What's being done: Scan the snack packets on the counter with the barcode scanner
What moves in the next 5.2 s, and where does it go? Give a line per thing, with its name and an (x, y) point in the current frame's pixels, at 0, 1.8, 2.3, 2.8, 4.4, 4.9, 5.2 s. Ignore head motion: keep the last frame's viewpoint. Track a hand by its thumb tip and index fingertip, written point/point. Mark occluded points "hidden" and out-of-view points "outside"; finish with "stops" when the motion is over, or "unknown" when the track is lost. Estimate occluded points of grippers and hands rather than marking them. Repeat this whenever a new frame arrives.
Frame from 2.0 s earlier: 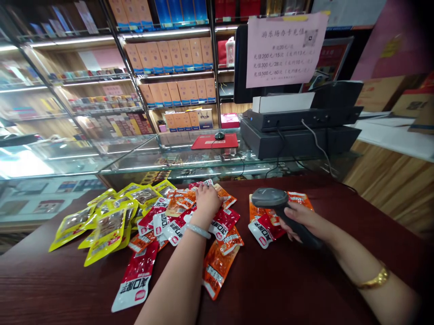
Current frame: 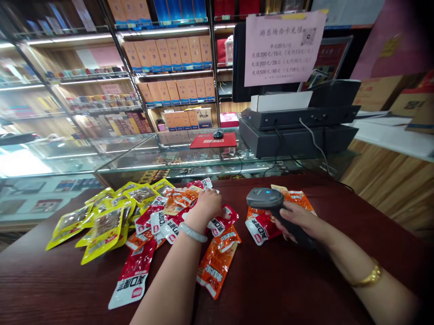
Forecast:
handheld barcode scanner: (277, 211) (281, 207) (282, 207) (280, 208) (277, 219) (263, 229) (242, 261)
red and white snack packet: (223, 219) hidden (266, 226) stops
small orange snack packet: (227, 239) (227, 239) (227, 239) (226, 225) (286, 197) stops
long orange snack packet: (215, 268) (215, 268) (215, 268) (215, 268) (216, 265) (225, 212) (231, 208)
right hand: (279, 210)/(273, 216) (282, 205)/(274, 211) (283, 206)/(274, 212) (281, 208)/(280, 216) (281, 212)/(273, 226) (262, 231)/(259, 236) (242, 266)/(237, 263)

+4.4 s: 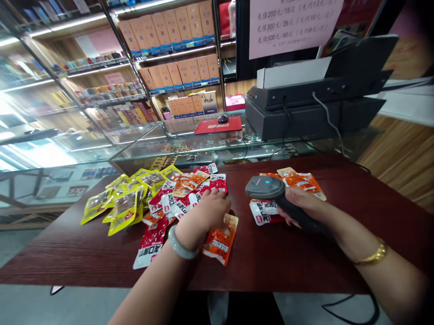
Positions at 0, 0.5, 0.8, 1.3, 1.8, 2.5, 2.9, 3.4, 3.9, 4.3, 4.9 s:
handheld barcode scanner: (279, 200) (264, 209) (243, 236) (249, 236) (252, 230) (255, 229) (254, 230) (253, 231) (250, 231) (251, 234) (247, 236)
long orange snack packet: (221, 240) (229, 194) (235, 191) (269, 189) stops
red and white snack packet: hidden hidden (202, 214) (202, 214) (225, 210) (232, 194) (234, 227) stops
red and white snack packet: (218, 184) (218, 184) (218, 184) (218, 184) (218, 184) (218, 184) (218, 184) (224, 185) (226, 181) (235, 185) (228, 192)
left hand: (228, 234)/(230, 214) (222, 182)/(224, 186) (220, 181)/(226, 182) (224, 185)/(234, 181) (232, 211)/(221, 201) (232, 197)/(229, 187) (230, 203)/(229, 191) (228, 190)/(217, 171) (222, 182)/(223, 186) (234, 188)/(235, 188) (205, 211)/(195, 204)
right hand: (283, 193)/(276, 207) (263, 210)/(261, 215) (242, 240)/(239, 238) (252, 240)/(239, 237) (255, 231)/(242, 228) (259, 230)/(246, 227) (258, 230)/(245, 230) (259, 230)/(244, 228) (258, 231)/(241, 229) (256, 233)/(241, 232) (254, 236)/(243, 242)

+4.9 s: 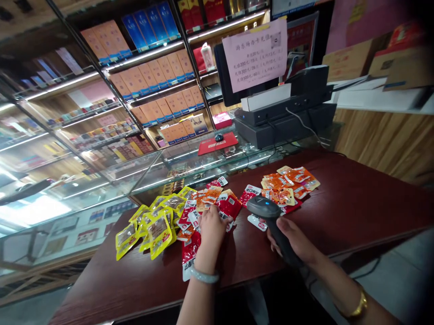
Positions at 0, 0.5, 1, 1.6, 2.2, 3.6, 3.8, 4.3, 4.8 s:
red and white snack packet: (229, 208) (236, 209) (250, 199) (250, 199) (250, 199) (250, 199) (250, 199) (250, 199) hidden
orange snack packet: hidden hidden (231, 200) (233, 211) (235, 236) (264, 194) stops
red and white snack packet: hidden hidden hidden hidden (232, 210) (232, 210) (232, 210) (232, 200) (237, 195)
left hand: (230, 217)/(219, 213) (236, 214)/(227, 209) (236, 216)/(229, 202) (238, 224)/(237, 207) (229, 234)/(219, 220) (237, 206)/(230, 200) (234, 221)/(221, 216) (222, 200)/(222, 204) (229, 190)/(228, 195)
right hand: (278, 219)/(270, 229) (278, 219)/(267, 228) (278, 221)/(270, 230) (278, 220)/(270, 230) (278, 222)/(270, 231) (279, 225)/(274, 236) (278, 225)/(271, 233) stops

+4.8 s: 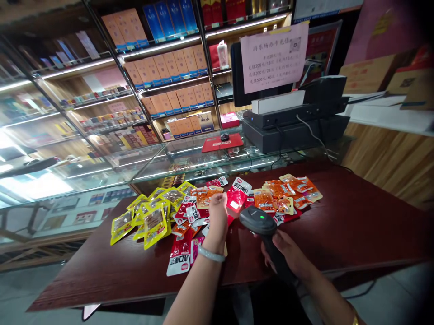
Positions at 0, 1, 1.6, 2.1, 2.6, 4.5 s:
handheld barcode scanner: (266, 235) (256, 237) (264, 238) (257, 243) (255, 243) (255, 221)
red and white snack packet: (237, 197) (245, 193) (245, 193) (245, 193) (245, 193) hidden
red and white snack packet: (226, 222) (224, 220) (249, 203) (249, 203) (249, 203) hidden
pink snack packet: (199, 247) (199, 247) (199, 247) (219, 230) (223, 215) hidden
orange snack packet: hidden (213, 202) (213, 202) (213, 202) (213, 202) (236, 216)
left hand: (228, 191)/(227, 196) (220, 226)/(216, 217) (226, 225)/(225, 212) (222, 233)/(213, 225) (228, 219)/(223, 213) (235, 207)/(233, 204)
right hand: (272, 235)/(260, 239) (260, 237)/(255, 244) (270, 238)/(258, 242) (263, 241)/(256, 249) (262, 242)/(252, 249) (260, 218)/(251, 223)

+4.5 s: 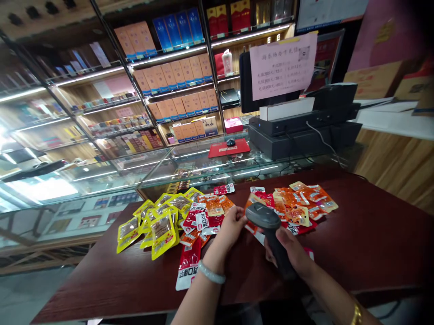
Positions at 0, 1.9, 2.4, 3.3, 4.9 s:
handheld barcode scanner: (270, 231) (279, 228) (274, 230) (274, 230) (271, 232)
orange snack packet: (251, 226) (260, 224) hidden hidden hidden
orange snack packet: (224, 204) (224, 204) (224, 204) (236, 195) hidden
left hand: (245, 215)/(243, 212) (247, 209)/(252, 192) (217, 206)/(210, 204) (229, 194)/(236, 196) unknown
right hand: (276, 228)/(264, 233) (286, 225)/(271, 231) (279, 227)/(268, 232) (279, 226)/(266, 229) (275, 228)/(263, 232)

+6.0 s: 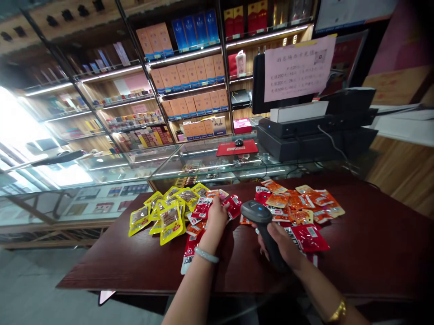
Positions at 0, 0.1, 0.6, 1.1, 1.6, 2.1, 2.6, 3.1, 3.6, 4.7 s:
red and white snack packet: (231, 207) (233, 206) (269, 202) stops
red and white snack packet: hidden hidden (203, 208) (208, 205) (230, 196) (258, 197) stops
red and white snack packet: hidden hidden hidden (230, 215) (230, 215) (230, 215) (230, 215) (237, 210) (240, 208) (236, 218)
orange snack packet: hidden hidden hidden hidden (213, 199) (213, 199) (213, 199) (213, 199) (213, 199) (239, 196)
left hand: (227, 204)/(224, 200) (226, 204)/(226, 200) (234, 199)/(230, 190) (209, 209)/(201, 208) (228, 195)/(226, 198) (242, 195)/(241, 192) (233, 210)/(219, 209) (234, 208)/(229, 207) (238, 203)/(235, 204) (229, 193)/(228, 197)
right hand: (267, 222)/(257, 227) (269, 221)/(258, 227) (271, 224)/(261, 229) (268, 225)/(258, 229) (269, 230)/(262, 238) (268, 228)/(258, 232) (268, 227)/(258, 232) (271, 227)/(260, 231) (270, 226)/(261, 231) (270, 228)/(265, 237)

